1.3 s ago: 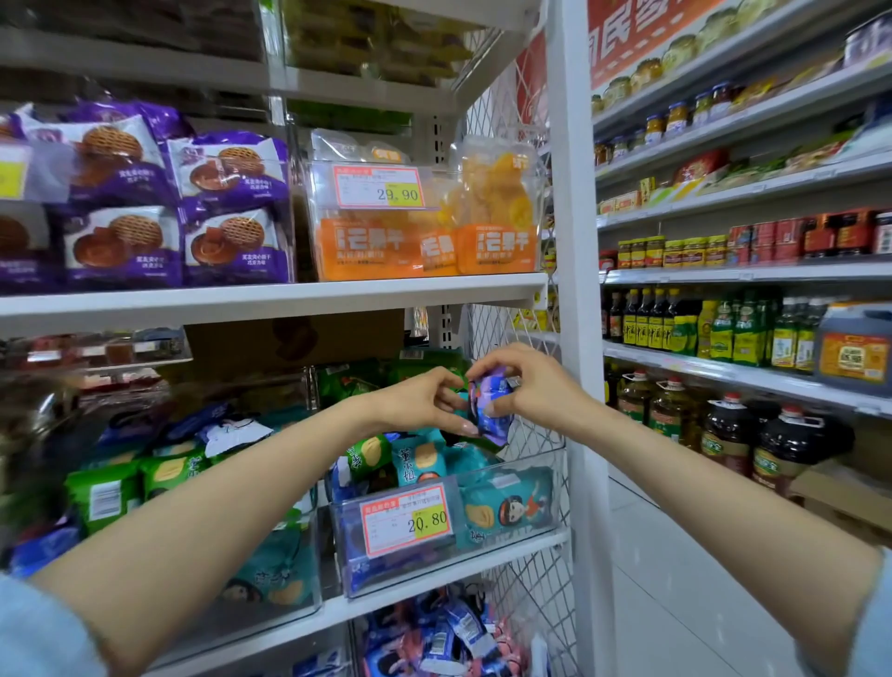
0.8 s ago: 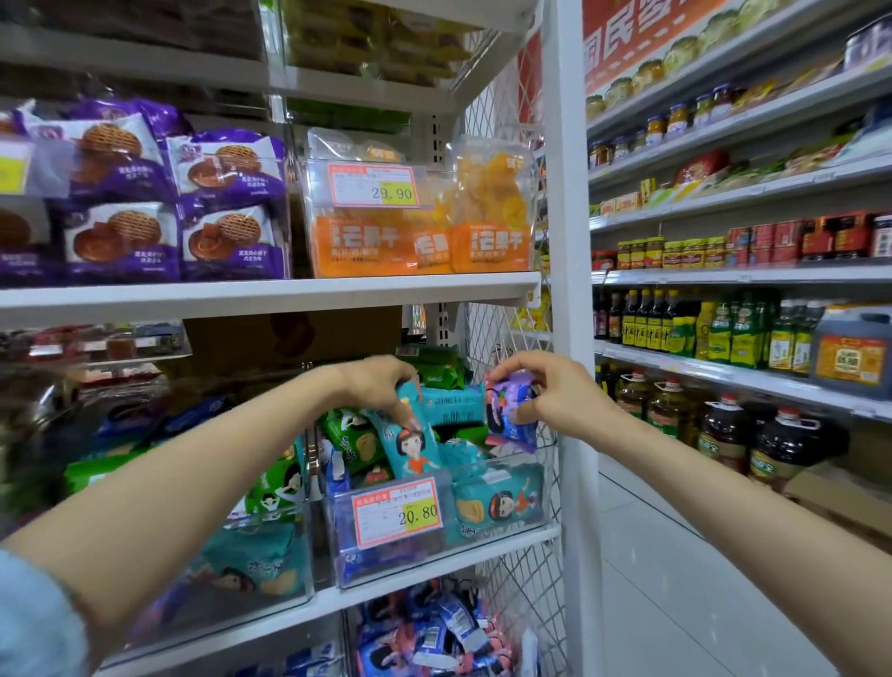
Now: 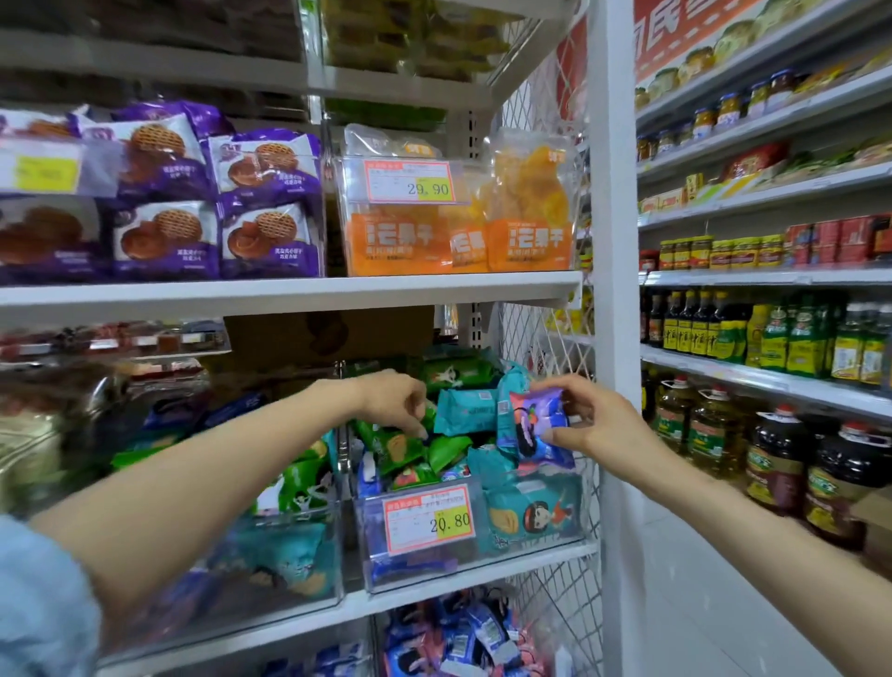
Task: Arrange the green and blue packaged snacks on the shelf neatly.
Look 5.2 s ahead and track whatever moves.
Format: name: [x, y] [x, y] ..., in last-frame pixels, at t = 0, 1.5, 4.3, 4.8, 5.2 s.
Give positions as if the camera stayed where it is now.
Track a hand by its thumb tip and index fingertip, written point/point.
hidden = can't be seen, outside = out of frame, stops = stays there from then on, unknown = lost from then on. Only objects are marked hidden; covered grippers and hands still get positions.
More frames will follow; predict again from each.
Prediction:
purple-blue cookie packet: [541, 426] [513, 390] [478, 370] [516, 359] [520, 644]
blue and white cookie packet: hidden [486, 412] [470, 400] [510, 399] outside
purple-blue cookie packet: hidden hidden [419, 470] [399, 409] outside
left hand: [427, 434]/[423, 412] [489, 382]/[467, 376] [407, 472]/[443, 456] [392, 415]/[409, 363] outside/[379, 670]
right hand: [542, 435]/[529, 392] [505, 388]/[500, 363] [478, 423]/[479, 360] [515, 424]/[520, 350] outside/[516, 639]

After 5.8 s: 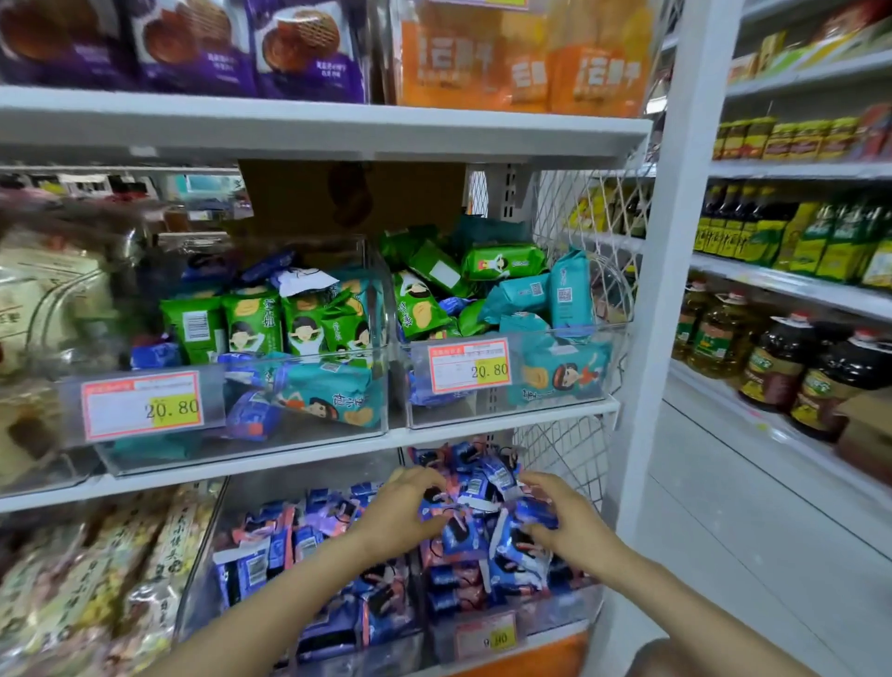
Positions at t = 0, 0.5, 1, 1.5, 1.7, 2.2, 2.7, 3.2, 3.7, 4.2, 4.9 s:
purple-blue cookie packet: hidden hidden hidden hidden hidden [440, 362] [441, 362] [448, 254] [474, 245] [499, 254] [531, 240]
green snack packet: hidden hidden hidden hidden hidden [423, 309] [423, 309] [423, 309] [423, 309] [421, 314] [451, 273]
left hand: [449, 511]/[450, 482] [446, 380]/[448, 330] [408, 341]/[443, 343] [451, 290]/[469, 285] [445, 276]/[460, 274] [432, 266]/[444, 282] [431, 262]/[446, 262] [454, 254]/[451, 236] [456, 242]/[455, 225] [404, 317]/[442, 307] [449, 295]/[458, 271]
right hand: [523, 525]/[513, 473] [546, 375]/[528, 352] [512, 322]/[477, 301] [511, 315]/[482, 293] [493, 310]/[473, 289] [450, 326]/[418, 304] [451, 379]/[408, 363] [454, 275]/[453, 237] [482, 265]/[480, 223] [501, 276]/[499, 234] [532, 263]/[531, 217]

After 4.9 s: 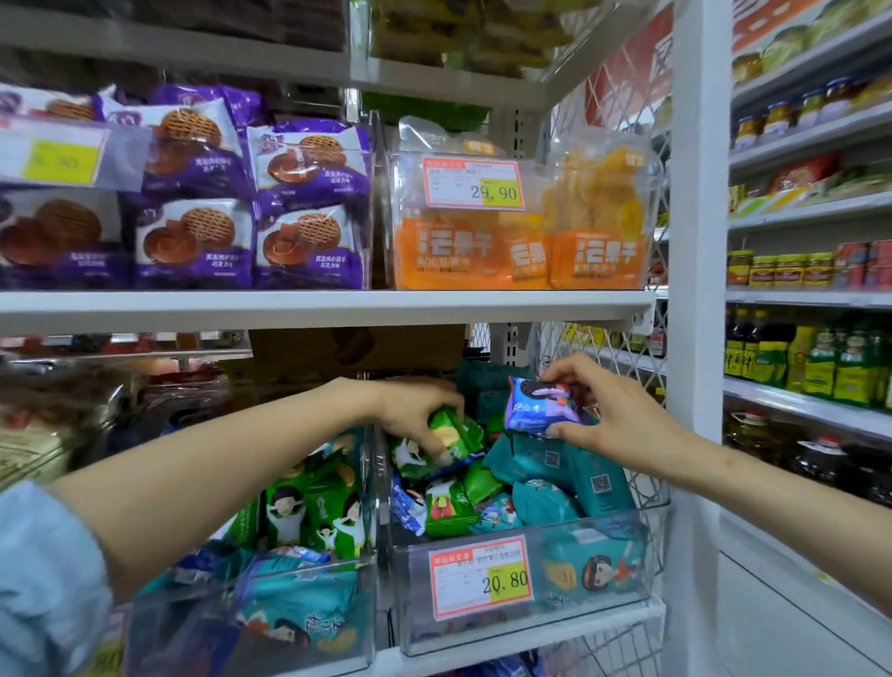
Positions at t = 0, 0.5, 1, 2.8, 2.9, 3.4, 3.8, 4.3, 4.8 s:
purple-blue cookie packet: [541, 408] [543, 410] [535, 414] [487, 400] [485, 400] [504, 400] [540, 405] [534, 408] [506, 399]
blue cookie packet: hidden hidden [449, 464] [449, 464] [449, 464] [449, 464] [452, 462] [444, 461] [452, 432]
green snack packet: [453, 436] [451, 418] [469, 364] hidden hidden hidden hidden hidden hidden
green snack packet with white label: hidden hidden [431, 448] hidden [323, 405] hidden hidden hidden hidden
left hand: [451, 457]/[461, 426] [445, 366]/[440, 365] [432, 332]/[434, 320] unknown
right hand: [543, 431]/[539, 381] [545, 432]/[542, 383] [532, 433]/[531, 385] [486, 415]/[493, 369] [485, 415]/[492, 369] [504, 416]/[505, 367] [540, 423]/[543, 370] [535, 429]/[537, 378] [510, 413]/[510, 375]

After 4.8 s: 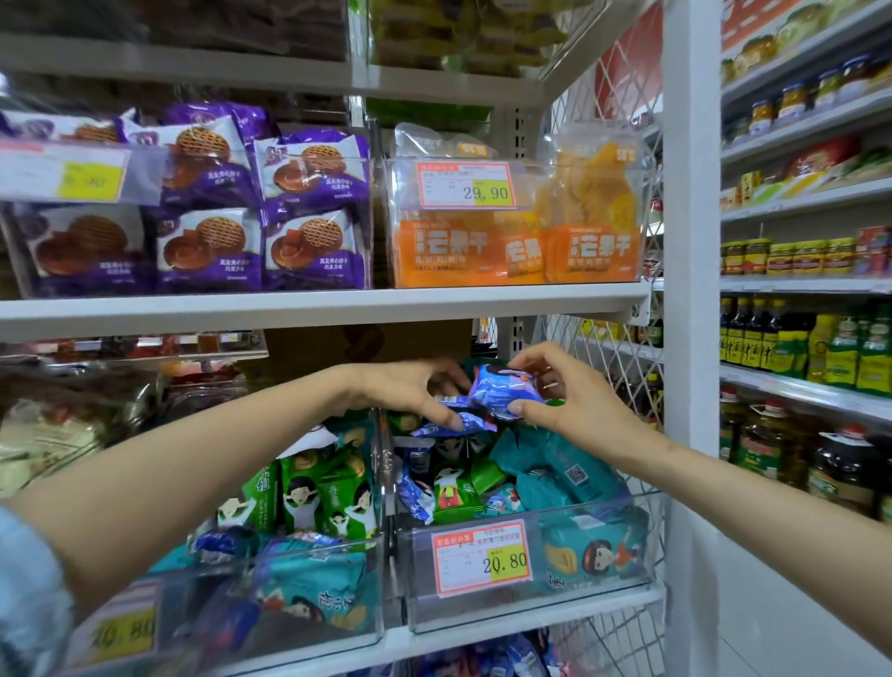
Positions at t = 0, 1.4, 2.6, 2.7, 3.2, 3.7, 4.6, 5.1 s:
purple-blue cookie packet: [505, 391] [533, 374] [545, 372] [547, 374] [566, 364] [668, 531] outside hidden
blue cookie packet: [454, 423] [525, 405] [535, 404] [538, 407] [561, 401] [672, 609] outside hidden
blue and white cookie packet: [414, 496] [414, 496] [421, 468] [424, 467] [457, 445] outside outside hidden
left hand: [468, 427]/[472, 389] [464, 436]/[450, 413] [411, 449]/[408, 443] [419, 444]/[408, 439] [447, 419]/[438, 408] [451, 589]/[443, 578] outside outside
right hand: [509, 404]/[509, 368] [527, 419]/[534, 368] [534, 420]/[545, 364] [537, 422]/[546, 367] [554, 421]/[567, 360] [651, 628]/[646, 514] outside/[534, 630] outside/[581, 633]

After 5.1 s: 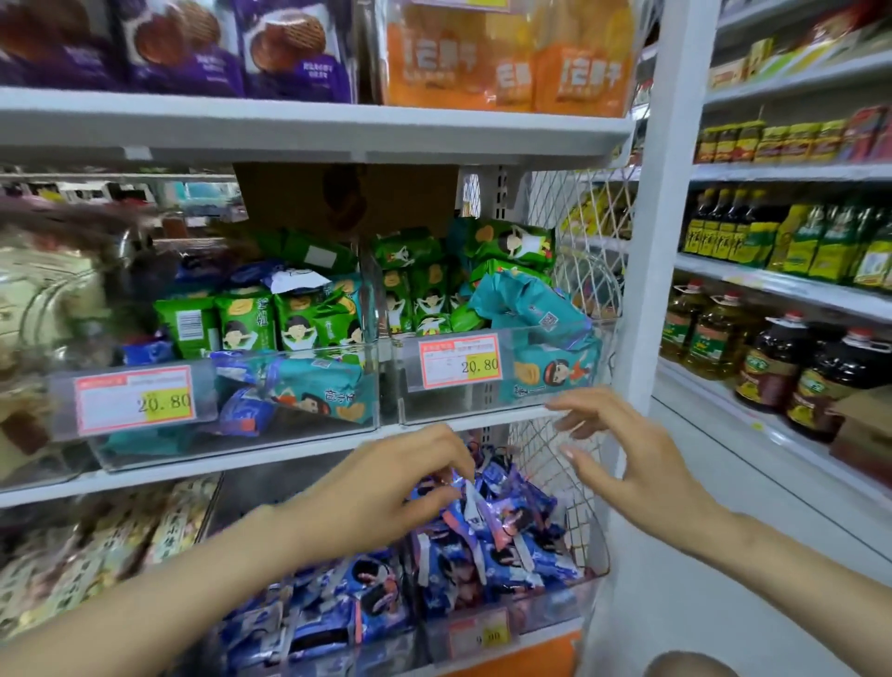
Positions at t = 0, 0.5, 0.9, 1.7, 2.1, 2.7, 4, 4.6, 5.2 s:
teal snack packet: [549, 311] [549, 311] [541, 289] [545, 263] [516, 260] [493, 265] hidden hidden hidden
teal snack packet: [496, 296] [496, 296] [499, 289] [404, 265] [401, 276] [402, 284] stops
green snack packet: hidden hidden hidden hidden hidden hidden [494, 267] [473, 285] [430, 320]
green snack packet: hidden hidden hidden hidden hidden hidden [532, 245] [514, 242] [494, 239]
left hand: [464, 485]/[477, 471] [465, 286]/[474, 273] [488, 297]/[503, 267] [404, 227]/[409, 220] [390, 233]/[390, 240] [497, 249]/[500, 214] [466, 272]/[478, 245] [460, 279]/[472, 253] [445, 315]/[467, 307]
right hand: [559, 443]/[540, 401] [536, 301]/[527, 259] [517, 298]/[523, 251] [520, 256]/[533, 203] [496, 257]/[506, 209] [473, 273]/[489, 214] [525, 281]/[508, 252] [483, 275]/[479, 229] [526, 339]/[491, 318]

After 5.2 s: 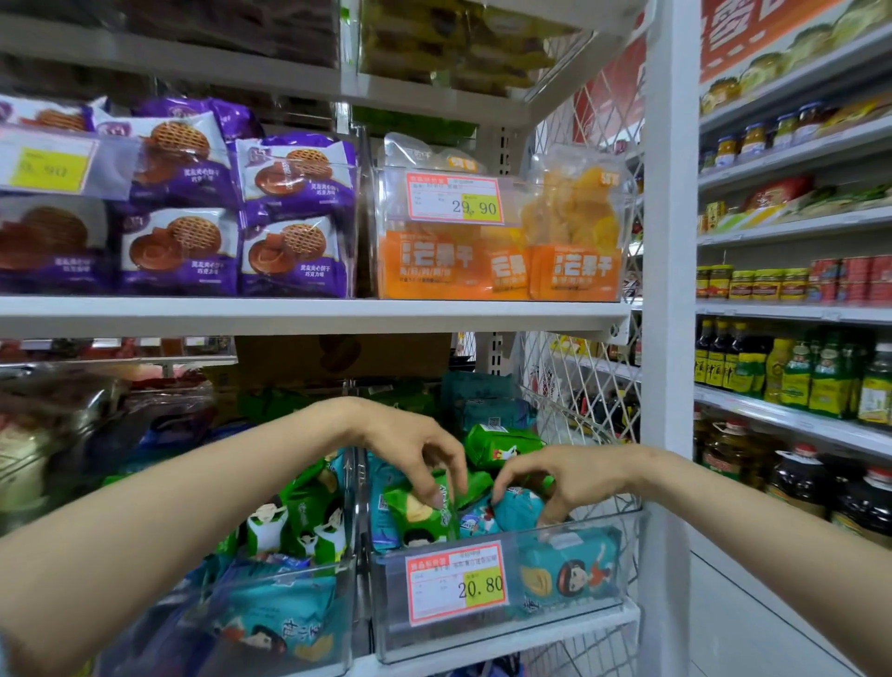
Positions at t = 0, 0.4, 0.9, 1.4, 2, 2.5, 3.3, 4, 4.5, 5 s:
green snack packet with white label: [279, 406] [279, 406] [279, 406] [279, 406] [279, 406] [279, 406] [277, 407] [386, 415] [403, 458] [403, 458]
green snack packet: [422, 511] [448, 525] stops
teal snack packet: [519, 510] [524, 480] [542, 456] [539, 451] [525, 503] stops
green snack packet: [502, 447] [502, 447] [502, 447] [502, 447] [500, 446] [467, 484] stops
dark blue and white cookie packet: [273, 454] [273, 454] [273, 454] [273, 454] [273, 454] [273, 454] [267, 447] [260, 431] [288, 402] [351, 384]
left hand: [440, 500]/[465, 485] [465, 470]/[475, 453] [446, 501]/[498, 471] [439, 462]/[471, 448] [457, 446]/[476, 430] [299, 413]/[311, 386] [266, 473]/[274, 399] [254, 428]/[252, 413] [263, 382]/[264, 382] [258, 403]/[260, 387]
right hand: [533, 527]/[491, 496] [515, 485]/[490, 441] [530, 449]/[510, 407] [530, 439]/[516, 399] [515, 463]/[503, 431] [395, 423]/[385, 391] [291, 434]/[282, 383] [395, 432]/[399, 377] [323, 413]/[329, 371] [342, 390]/[362, 355]

